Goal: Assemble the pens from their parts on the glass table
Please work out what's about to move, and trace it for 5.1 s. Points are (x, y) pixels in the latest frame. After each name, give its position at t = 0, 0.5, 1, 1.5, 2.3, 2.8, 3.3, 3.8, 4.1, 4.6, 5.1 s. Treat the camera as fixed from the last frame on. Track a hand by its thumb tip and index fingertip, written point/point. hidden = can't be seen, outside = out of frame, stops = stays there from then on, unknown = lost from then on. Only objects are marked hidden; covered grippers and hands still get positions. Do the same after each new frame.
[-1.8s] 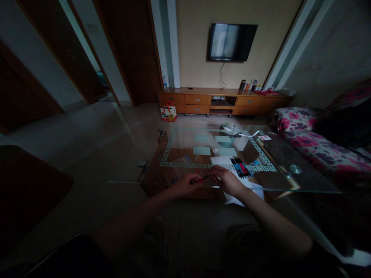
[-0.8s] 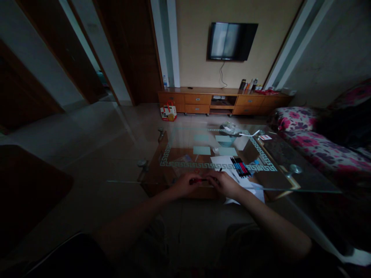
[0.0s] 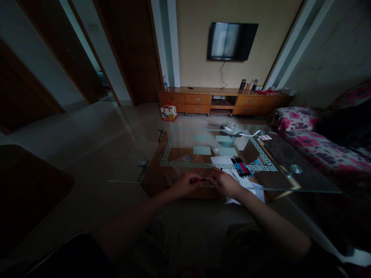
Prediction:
right hand: (210, 180)/(209, 180) (209, 181)/(209, 180) (209, 181)/(208, 180) (209, 181)/(207, 182) (220, 170)/(219, 160) (216, 183)/(218, 164) (216, 181)/(218, 166) (215, 169)/(212, 163) (213, 171)/(212, 161) (213, 169)/(212, 166) (213, 169)/(212, 166)

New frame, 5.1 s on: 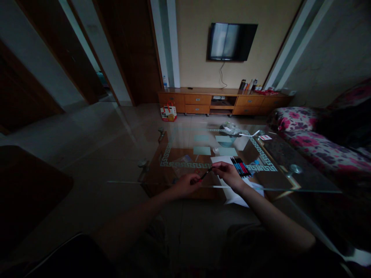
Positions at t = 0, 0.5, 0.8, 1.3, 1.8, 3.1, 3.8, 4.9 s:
right hand: (213, 169)/(212, 166) (212, 172)/(211, 168) (211, 173)/(210, 170) (209, 179)/(207, 174) (207, 182)/(205, 178) (210, 177)/(204, 174) (220, 173)/(217, 171) (215, 171)/(214, 170)

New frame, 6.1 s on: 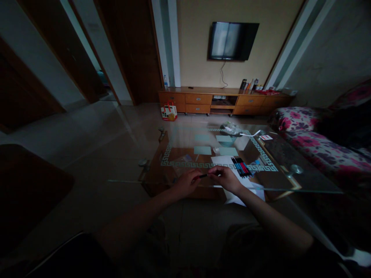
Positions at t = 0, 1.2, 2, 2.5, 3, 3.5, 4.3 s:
left hand: (200, 179)/(205, 177) (200, 182)/(206, 179) (199, 181)/(205, 178) (199, 182)/(203, 181) (201, 183)/(201, 183) (202, 190)/(208, 177) (207, 200)/(209, 184)
right hand: (210, 175)/(209, 174) (210, 175)/(211, 186) (209, 175)/(211, 182) (209, 176)/(211, 182) (208, 175)/(211, 184) (217, 165)/(216, 172) (209, 174)/(209, 178)

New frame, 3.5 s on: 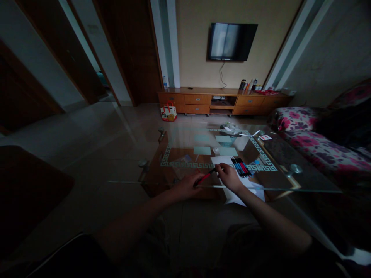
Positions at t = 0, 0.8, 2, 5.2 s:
left hand: (202, 190)/(207, 177) (206, 200)/(209, 184) (206, 202)/(209, 185) (195, 207)/(194, 203)
right hand: (216, 165)/(216, 172) (209, 174)/(209, 178) (207, 178)/(207, 180) unknown

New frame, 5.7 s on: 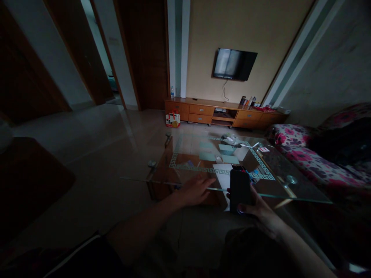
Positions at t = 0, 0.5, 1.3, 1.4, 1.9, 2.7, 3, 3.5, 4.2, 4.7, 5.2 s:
black smartphone: (240, 192) (221, 197) (223, 199) stops
left hand: (209, 193)/(216, 180) (206, 188)/(215, 170) (206, 188)/(217, 173) (207, 188)/(217, 173) (207, 188)/(218, 173) (206, 188)/(217, 174) (206, 188)/(217, 174) (206, 188)/(217, 174) (206, 188)/(218, 174) (206, 188)/(218, 174) (205, 189)/(219, 177)
right hand: (243, 207)/(241, 181) (223, 209)/(222, 184) (222, 208)/(223, 185) (222, 208)/(223, 184) (222, 207)/(224, 184) (234, 214)/(223, 186) (234, 214)/(224, 185) (233, 213)/(223, 184) (228, 208)/(222, 186) stops

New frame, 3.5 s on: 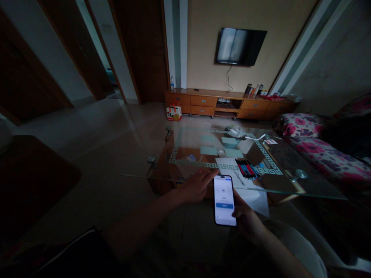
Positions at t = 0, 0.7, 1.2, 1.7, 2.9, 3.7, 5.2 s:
left hand: (207, 187)/(219, 172) (207, 187)/(219, 172) (206, 187)/(220, 173) (205, 188)/(221, 175) (204, 187)/(220, 178) stops
right hand: (237, 216)/(226, 183) (231, 210)/(225, 184) (233, 212)/(225, 183) (232, 211)/(225, 184) (232, 212)/(225, 184) (232, 212)/(225, 184) (236, 215)/(226, 185)

